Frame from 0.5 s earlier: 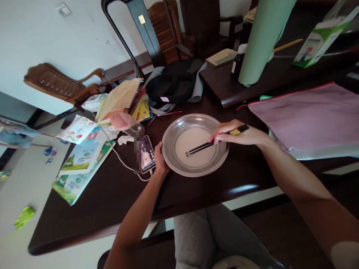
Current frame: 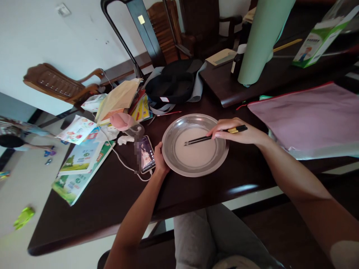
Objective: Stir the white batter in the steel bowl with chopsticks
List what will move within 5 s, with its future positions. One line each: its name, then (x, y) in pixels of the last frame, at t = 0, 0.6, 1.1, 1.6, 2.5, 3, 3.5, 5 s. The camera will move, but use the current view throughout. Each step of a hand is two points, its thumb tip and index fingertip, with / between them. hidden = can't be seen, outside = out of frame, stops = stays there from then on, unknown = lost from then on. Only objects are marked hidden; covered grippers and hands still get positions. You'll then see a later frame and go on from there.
pair of black chopsticks with gold bands: (216, 136) (232, 131) (229, 135) (222, 139) (216, 140) (216, 137) (221, 132) (228, 136)
right hand: (215, 136)/(213, 140) (223, 125)/(225, 136) (221, 129)/(223, 140) (218, 136)/(219, 144) (215, 138)/(214, 144) (215, 136)/(215, 141) (218, 129)/(218, 137) (221, 129)/(223, 140)

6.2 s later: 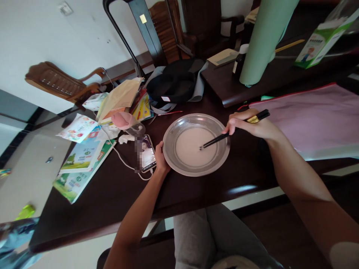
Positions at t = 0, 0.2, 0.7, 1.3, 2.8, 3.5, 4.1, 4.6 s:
pair of black chopsticks with gold bands: (234, 131) (217, 139) (218, 135) (234, 131) (216, 137) (232, 133) (216, 137) (222, 132)
right hand: (224, 123)/(228, 137) (216, 139)/(215, 144) (217, 135)/(216, 140) (225, 123)/(228, 136) (215, 138)/(214, 143) (224, 126)/(226, 138) (216, 137)/(215, 142) (218, 130)/(218, 137)

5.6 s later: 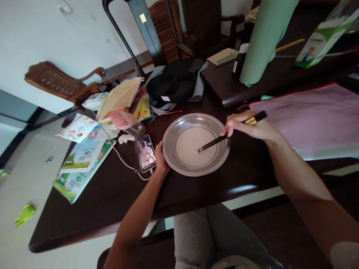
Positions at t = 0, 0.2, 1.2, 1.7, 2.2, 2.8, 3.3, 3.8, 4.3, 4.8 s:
pair of black chopsticks with gold bands: (232, 132) (218, 134) (230, 128) (234, 131) (227, 136) (218, 134) (224, 129) (231, 129) (229, 134) (220, 139)
right hand: (223, 125)/(226, 138) (216, 134)/(216, 139) (222, 124)/(223, 133) (224, 123)/(227, 136) (220, 131)/(222, 141) (216, 134)/(215, 140) (218, 126)/(219, 134) (222, 122)/(224, 134) (221, 127)/(224, 139) (218, 135)/(218, 143)

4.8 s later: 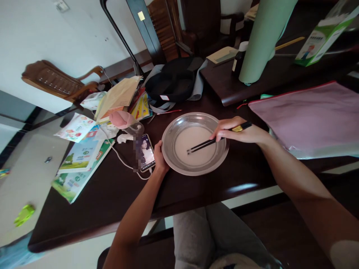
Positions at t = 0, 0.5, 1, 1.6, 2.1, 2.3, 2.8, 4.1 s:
pair of black chopsticks with gold bands: (219, 138) (216, 135) (222, 130) (224, 136) (215, 139) (227, 129) (230, 133) (226, 137)
right hand: (217, 135)/(217, 142) (215, 135)/(215, 140) (217, 128)/(218, 136) (218, 132)/(220, 141) (214, 137)/(214, 143) (220, 125)/(222, 136) (220, 126)/(223, 137) (220, 131)/(222, 142)

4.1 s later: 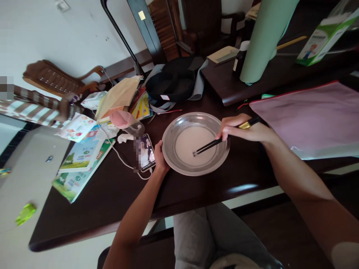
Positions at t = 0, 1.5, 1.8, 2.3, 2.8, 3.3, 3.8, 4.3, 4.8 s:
pair of black chopsticks with gold bands: (227, 137) (225, 129) (217, 136) (221, 130) (230, 128) (229, 132) (224, 136) (216, 139) (216, 134)
right hand: (220, 131)/(222, 142) (219, 126)/(220, 135) (216, 136)/(215, 141) (217, 128)/(218, 135) (221, 122)/(223, 133) (222, 125)/(224, 137) (219, 130)/(220, 140) (215, 138)/(214, 144) (214, 135)/(214, 139)

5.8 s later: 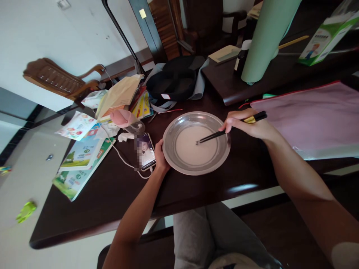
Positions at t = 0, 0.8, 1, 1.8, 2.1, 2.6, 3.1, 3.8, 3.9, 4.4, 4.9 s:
pair of black chopsticks with gold bands: (231, 129) (226, 128) (223, 137) (231, 132) (228, 127) (235, 126) (227, 125) (222, 125) (231, 127) (234, 127) (228, 132)
right hand: (222, 122)/(224, 135) (220, 125)/(220, 133) (218, 134)/(219, 142) (223, 124)/(225, 137) (221, 121)/(220, 130) (226, 117)/(226, 119) (223, 120)/(226, 112) (219, 111)/(220, 127) (225, 108)/(221, 125) (232, 108)/(230, 124) (229, 115)/(227, 129)

